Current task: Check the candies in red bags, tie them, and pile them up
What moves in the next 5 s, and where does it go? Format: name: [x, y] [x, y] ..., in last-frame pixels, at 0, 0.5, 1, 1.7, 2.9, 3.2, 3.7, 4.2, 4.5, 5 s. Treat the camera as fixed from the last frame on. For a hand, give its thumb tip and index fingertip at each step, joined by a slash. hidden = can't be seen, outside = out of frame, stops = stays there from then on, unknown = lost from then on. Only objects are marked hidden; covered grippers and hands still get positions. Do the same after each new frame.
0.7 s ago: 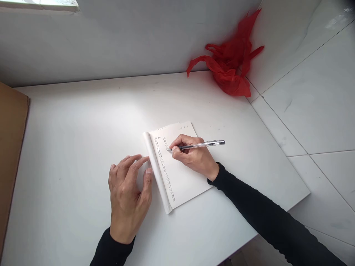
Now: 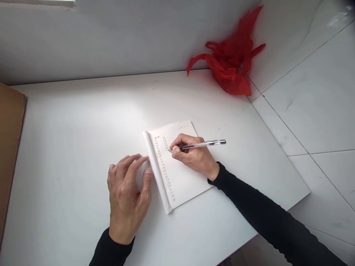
black and clear pen: [198, 146] [198, 145] [200, 145] [199, 144] [237, 120] [223, 129] [206, 129] stops
red plastic candy bag: [231, 75] [231, 75] [231, 75] [231, 75] [231, 75] [231, 75] [231, 75] [224, 72] [225, 78] [126, 206]
left hand: [150, 170]/[150, 160] [149, 170]/[151, 160] [149, 170]/[150, 160] [149, 170]/[150, 160] [148, 170]/[145, 161] [150, 175]/[144, 164] [169, 195]/[155, 172] [170, 170]/[156, 149] [139, 176]/[134, 159] [94, 200]/[106, 173]
right hand: [174, 151]/[174, 154] [174, 152]/[174, 154] [175, 150]/[174, 152] [175, 152]/[175, 154] [225, 125]/[231, 140] [218, 130]/[228, 146] [223, 103]/[227, 100] [230, 77]/[235, 73] [249, 67]/[246, 65] [181, 192]/[175, 185]

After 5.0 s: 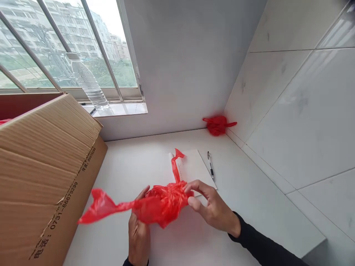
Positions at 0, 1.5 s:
red plastic candy bag: [165, 203] [162, 249]
left hand: [146, 203]/[150, 190] [138, 265]/outside
right hand: [194, 193]/[191, 191] [194, 218]/[193, 216]

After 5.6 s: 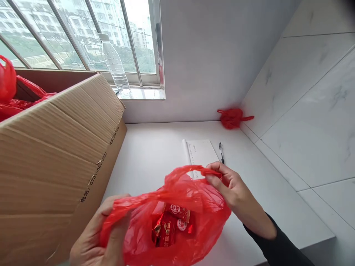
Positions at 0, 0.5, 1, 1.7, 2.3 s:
red plastic candy bag: [172, 220] [184, 227] [186, 234] [178, 221] [182, 222]
right hand: [208, 174]/[204, 177] [232, 160]/[224, 174] [178, 200]/[174, 181] [187, 164]/[175, 164] [180, 189]/[175, 191]

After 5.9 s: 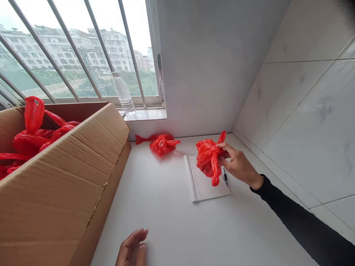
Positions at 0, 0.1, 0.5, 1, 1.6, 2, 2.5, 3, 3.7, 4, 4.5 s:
red plastic candy bag: [209, 157] [195, 179] [178, 231] [174, 236] [177, 233] [168, 237] [173, 236] [177, 248] [174, 243] [171, 239] [165, 243]
right hand: [217, 155]/[213, 152] [207, 174]/[202, 171] [190, 217]/[185, 204] [196, 216]/[194, 207] [205, 201]/[204, 195] [192, 226]/[182, 221] [194, 242]/[201, 248] [206, 235]/[201, 239] [188, 225]/[176, 222] [186, 215]/[186, 220] [183, 220]/[187, 216]

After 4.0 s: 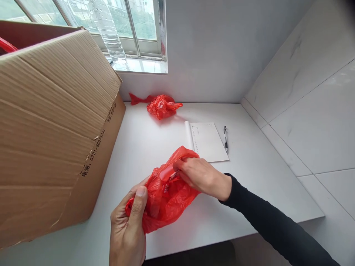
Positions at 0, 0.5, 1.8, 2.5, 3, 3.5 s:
red plastic candy bag: [168, 192] [170, 195] [175, 203] [173, 199] [172, 195] [167, 198]
red and white candy packet: [174, 174] [175, 175] [177, 188] [175, 186] [176, 181] [178, 179]
left hand: [148, 190]/[152, 177] [157, 176]/[147, 161] [168, 178]/[159, 163] [166, 177]/[159, 163] [165, 178]/[158, 164] [146, 184]/[143, 167]
right hand: [181, 173]/[181, 177] [179, 176]/[183, 173] [174, 184]/[181, 187] [176, 180]/[174, 187] [175, 190]/[175, 178] [182, 175]/[173, 172]

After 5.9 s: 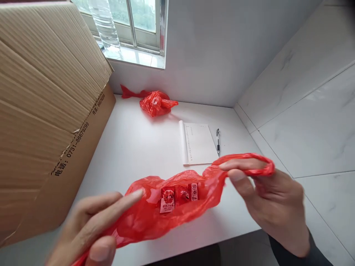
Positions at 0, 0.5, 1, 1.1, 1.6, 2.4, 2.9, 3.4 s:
red plastic candy bag: [172, 203] [190, 216] [170, 220] [169, 221] [175, 208] [174, 194] [168, 194] [167, 192]
right hand: [229, 174]/[223, 177] [248, 180]/[259, 183] [203, 185]/[196, 187] [203, 190]/[200, 193] [173, 171]/[159, 172] [204, 163]/[203, 169] [175, 190]/[170, 185] [173, 190]/[168, 184]

